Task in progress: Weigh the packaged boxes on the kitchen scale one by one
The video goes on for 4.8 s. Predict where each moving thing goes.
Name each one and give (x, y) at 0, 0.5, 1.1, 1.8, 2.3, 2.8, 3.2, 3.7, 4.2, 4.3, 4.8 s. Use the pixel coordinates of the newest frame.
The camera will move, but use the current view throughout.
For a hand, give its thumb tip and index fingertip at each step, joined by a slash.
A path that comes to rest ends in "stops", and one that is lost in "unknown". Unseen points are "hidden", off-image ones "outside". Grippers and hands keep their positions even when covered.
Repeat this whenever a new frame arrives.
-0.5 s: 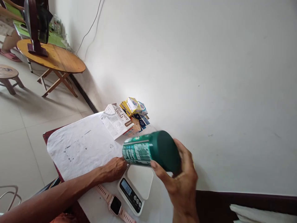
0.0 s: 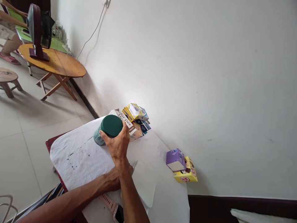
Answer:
purple tissue pack: (176, 160) (176, 160) (179, 156) (168, 171) (155, 181) (127, 153) (119, 150) stops
yellow cartoon snack box: (188, 172) (188, 172) (188, 172) (188, 172) (188, 172) (188, 172) (188, 172) (188, 170) (181, 172) (167, 187) (163, 189)
right hand: (102, 130)/(122, 119) (143, 148)/(156, 141) (177, 155)/(186, 161) (172, 179)/(177, 178) (156, 186)/(169, 174) (137, 161)/(129, 146) (134, 162)/(136, 146) (187, 167)/(205, 178) (185, 180)/(186, 181) (173, 197)/(175, 191) (170, 202)/(178, 192)

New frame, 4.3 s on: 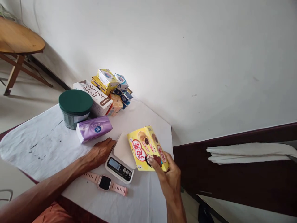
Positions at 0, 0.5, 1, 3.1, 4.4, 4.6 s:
yellow cartoon snack box: (147, 149) (141, 152) (136, 120) (125, 116) (143, 144) (161, 130)
right hand: (151, 156)/(155, 150) (146, 163)/(156, 151) (141, 123)/(146, 124) (129, 116)/(135, 113) (149, 158)/(153, 155) (164, 136)/(166, 139)

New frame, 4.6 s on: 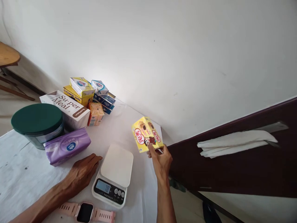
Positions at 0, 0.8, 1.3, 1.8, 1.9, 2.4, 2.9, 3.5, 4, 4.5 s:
purple tissue pack: (68, 146) (68, 146) (68, 148) (73, 153) (95, 154) (124, 169) (127, 168) (154, 123) (147, 121) (147, 121)
yellow cartoon snack box: (147, 134) (139, 115) stops
right hand: (148, 142)/(152, 144) (132, 122)/(142, 121) (75, 154)/(75, 130) (78, 165)/(85, 147) (96, 168)/(108, 150) (120, 180)/(137, 165) (124, 184)/(136, 173) (152, 125)/(160, 128) (139, 121)/(152, 124) unknown

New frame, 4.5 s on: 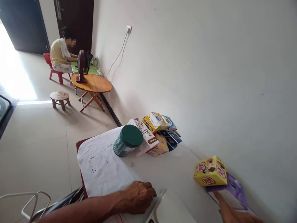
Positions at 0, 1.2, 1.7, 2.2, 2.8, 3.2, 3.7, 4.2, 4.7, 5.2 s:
green lidded canister: (128, 141) (172, 160) outside outside outside (280, 222) (270, 220) stops
yellow and white soap box: (158, 121) (158, 121) (158, 121) (158, 121) (158, 121) (158, 121) (158, 121) (158, 121) (158, 119) (187, 196)

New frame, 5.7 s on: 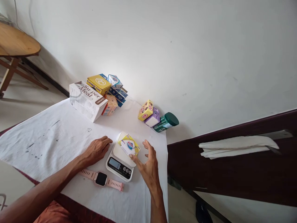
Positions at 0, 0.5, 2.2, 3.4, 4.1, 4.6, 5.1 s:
yellow and white soap box: (129, 146) (131, 143) (169, 104) (158, 110) stops
blue and white soap box: (115, 81) (115, 81) (115, 81) (115, 81) (113, 81) (135, 130) (129, 149)
right hand: (132, 154)/(143, 140) (133, 149)/(138, 139) (168, 107)/(171, 108) (152, 102)/(156, 100) (109, 82)/(115, 82) (132, 131)/(139, 125) (127, 153)/(138, 139)

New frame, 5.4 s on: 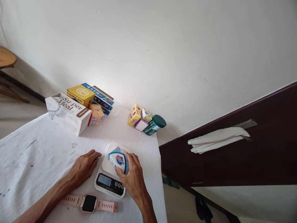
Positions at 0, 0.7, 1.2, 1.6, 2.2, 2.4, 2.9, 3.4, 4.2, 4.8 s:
blue and white soap box: (118, 159) (163, 117) (160, 117) stops
yellow COME ON box: (80, 95) (80, 95) (80, 95) (80, 95) (78, 97) (81, 96) (94, 89) (128, 153) (134, 132) (124, 107)
right hand: (118, 166)/(121, 153) (164, 116)/(168, 115) (153, 110)/(164, 107) (71, 102)/(86, 95) (74, 100)/(85, 94) (76, 98)/(88, 92) (97, 86)/(110, 79) (135, 157)/(144, 137) (135, 137)/(150, 122) (122, 105)/(133, 102)

